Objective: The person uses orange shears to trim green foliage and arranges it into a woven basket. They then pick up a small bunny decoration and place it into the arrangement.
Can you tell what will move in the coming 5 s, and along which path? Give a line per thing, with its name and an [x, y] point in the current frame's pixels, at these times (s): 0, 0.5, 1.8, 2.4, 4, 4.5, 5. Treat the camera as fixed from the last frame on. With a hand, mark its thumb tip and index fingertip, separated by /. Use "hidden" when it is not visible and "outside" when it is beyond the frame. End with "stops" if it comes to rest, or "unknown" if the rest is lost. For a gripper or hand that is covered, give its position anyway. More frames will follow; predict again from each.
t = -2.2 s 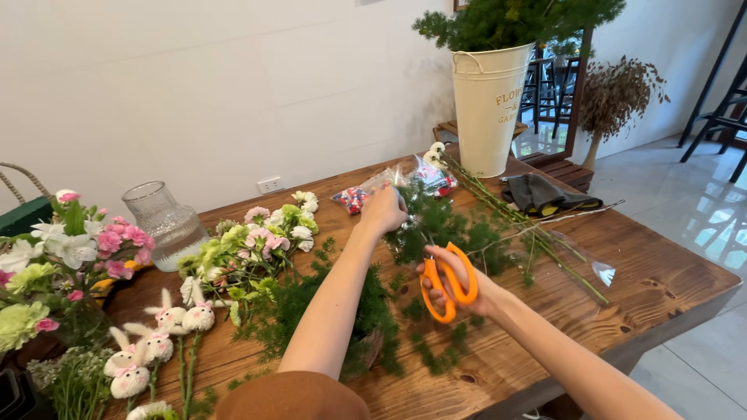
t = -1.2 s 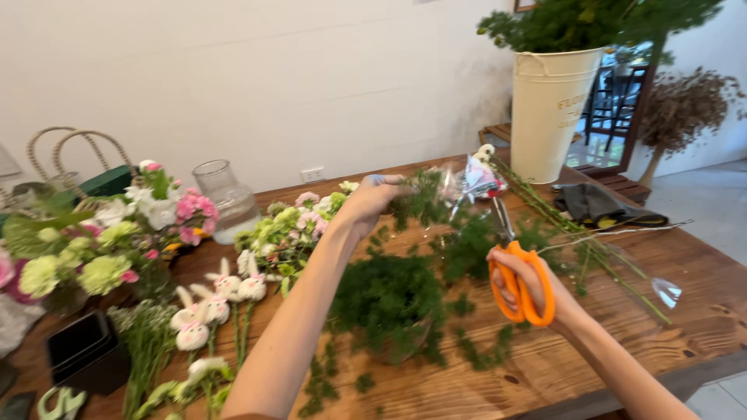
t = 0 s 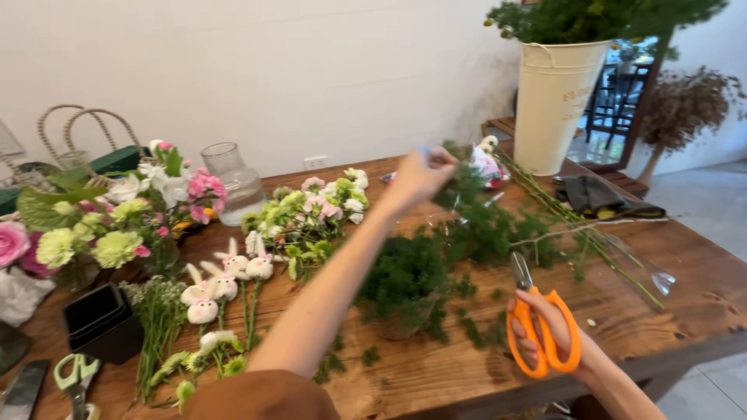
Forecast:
orange-handled shears: [537, 320] [514, 322] [518, 322] [518, 320] [538, 327] [525, 325] [514, 324]
small green fern sprig: [463, 181] [401, 212] [411, 231] [403, 217] stops
white bunny decoration with pink bow: [202, 310] [202, 310] [202, 310] [202, 310] [202, 310] [202, 310] [187, 313]
left hand: [455, 171]/[460, 171] [401, 190]/[406, 196] [407, 214]/[409, 218] [390, 145]/[395, 145] [276, 250]/[284, 245] [151, 324]/[153, 318] [189, 330]/[179, 332]
right hand: [515, 289]/[506, 311] [497, 300]/[489, 311] [502, 301]/[493, 311] [501, 300]/[485, 304] [521, 334]/[537, 321] unknown

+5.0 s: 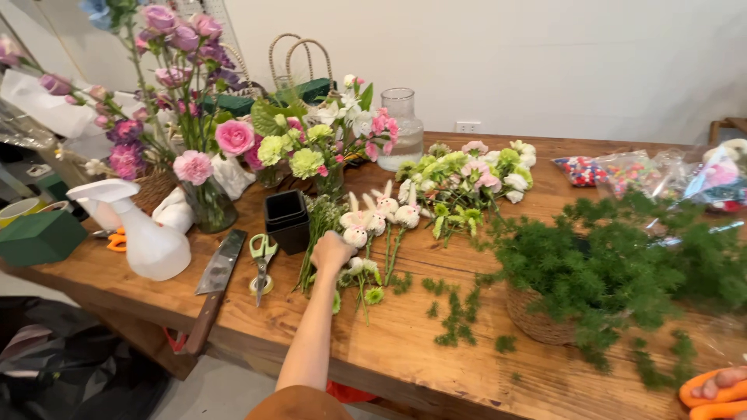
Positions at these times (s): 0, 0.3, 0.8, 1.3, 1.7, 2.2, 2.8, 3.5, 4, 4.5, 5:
orange-handled shears: [719, 394] [734, 392] outside outside stops
white bunny decoration with pink bow: [355, 237] [352, 193] [535, 172] [572, 179] [575, 207] [562, 199] [568, 205] [700, 199] [678, 229] stops
left hand: [353, 251]/[345, 250] [360, 212]/[358, 206] [548, 203]/[544, 184] [575, 201]/[576, 186] [577, 229]/[576, 218] [565, 222]/[567, 206] [568, 230]/[571, 218] [675, 222]/[680, 223] [653, 245]/[660, 244] [651, 247]/[660, 245] [649, 248]/[651, 250]
right hand: outside/[745, 366] outside outside outside stops

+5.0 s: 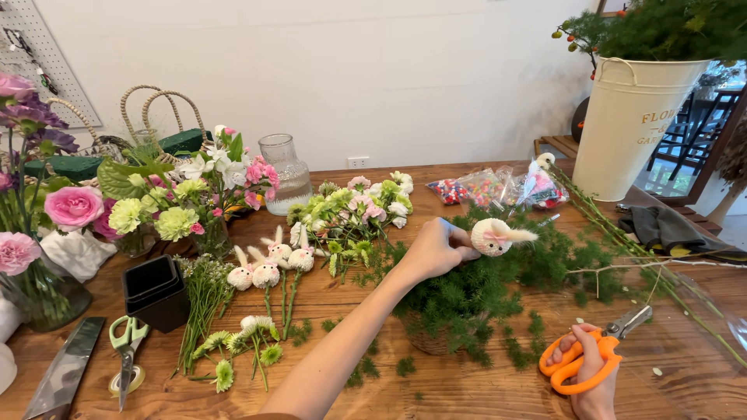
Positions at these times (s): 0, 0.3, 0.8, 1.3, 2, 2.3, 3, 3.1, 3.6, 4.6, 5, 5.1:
orange-handled shears: [592, 352] [592, 353] [593, 351] [593, 353] [580, 362] [528, 351] [501, 347] stops
white bunny decoration with pink bow: [491, 237] [478, 224] [468, 227] [470, 225] [471, 234] [473, 232] [459, 214] [459, 215] [461, 221] [463, 229] stops
left hand: [477, 254]/[478, 255] [472, 248]/[471, 250] [467, 251]/[462, 253] [466, 247]/[467, 240] [469, 254]/[467, 254] [470, 255]/[472, 241] [457, 233]/[459, 225] [459, 234]/[459, 227] [460, 241]/[459, 239] [460, 250]/[457, 247] [441, 246]/[444, 230] [429, 242]/[434, 216]
right hand: [576, 326]/[579, 328] [577, 326]/[579, 328] [577, 326]/[580, 329] [577, 326]/[580, 329] [549, 336]/[561, 338] [499, 332]/[519, 329] [475, 343]/[497, 330] stops

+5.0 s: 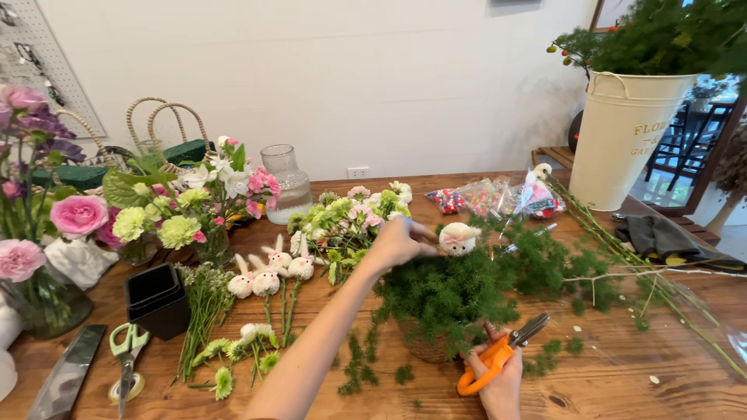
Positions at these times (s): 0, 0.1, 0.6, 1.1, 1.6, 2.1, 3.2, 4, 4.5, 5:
orange-handled shears: [497, 355] [497, 356] [497, 356] [496, 357] [497, 359] [497, 359] [499, 361] [500, 362] [558, 373] [562, 349]
white bunny decoration with pink bow: [458, 240] [458, 240] [459, 241] [456, 237] [456, 236] [455, 236] [458, 243] [434, 183] [461, 228] [505, 253]
left hand: [436, 254]/[439, 239] [424, 249]/[429, 224] [463, 248]/[469, 228] [461, 225]/[461, 228] [459, 224]/[458, 231] [459, 222]/[457, 231] [451, 260]/[454, 248] [440, 210]/[444, 199] [464, 255]/[469, 241] [513, 283]/[517, 277]
right hand: [471, 353]/[494, 338] [471, 352]/[494, 339] [470, 350]/[493, 341] [467, 352]/[492, 341] [467, 354]/[493, 343] [471, 353]/[494, 343] [468, 351]/[494, 343] [472, 355]/[497, 345] [526, 338]/[548, 346] [514, 318]/[540, 325]

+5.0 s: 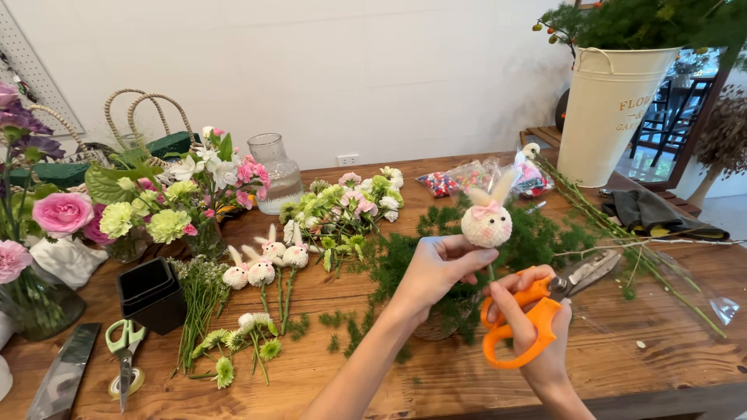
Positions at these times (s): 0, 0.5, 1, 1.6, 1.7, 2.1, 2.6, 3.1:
orange-handled shears: [539, 312] [541, 329] [520, 338] [520, 336] [520, 335] [515, 336] [513, 337] [480, 334]
white bunny decoration with pink bow: [486, 225] [452, 204] [447, 199] [457, 214] [462, 221] [456, 217] [449, 215] [453, 222]
left hand: [492, 252]/[497, 247] [457, 226]/[457, 221] [449, 219]/[450, 213] [454, 234]/[457, 226] [458, 238]/[461, 234] [455, 235]/[457, 231] [452, 234]/[452, 234] [455, 242]/[453, 236]
right hand: [494, 286]/[519, 291] [516, 301]/[529, 308] [496, 312]/[510, 317] [496, 312]/[510, 317] [496, 311]/[510, 317] [492, 312]/[506, 317] [490, 312]/[503, 318] [462, 316]/[475, 318]

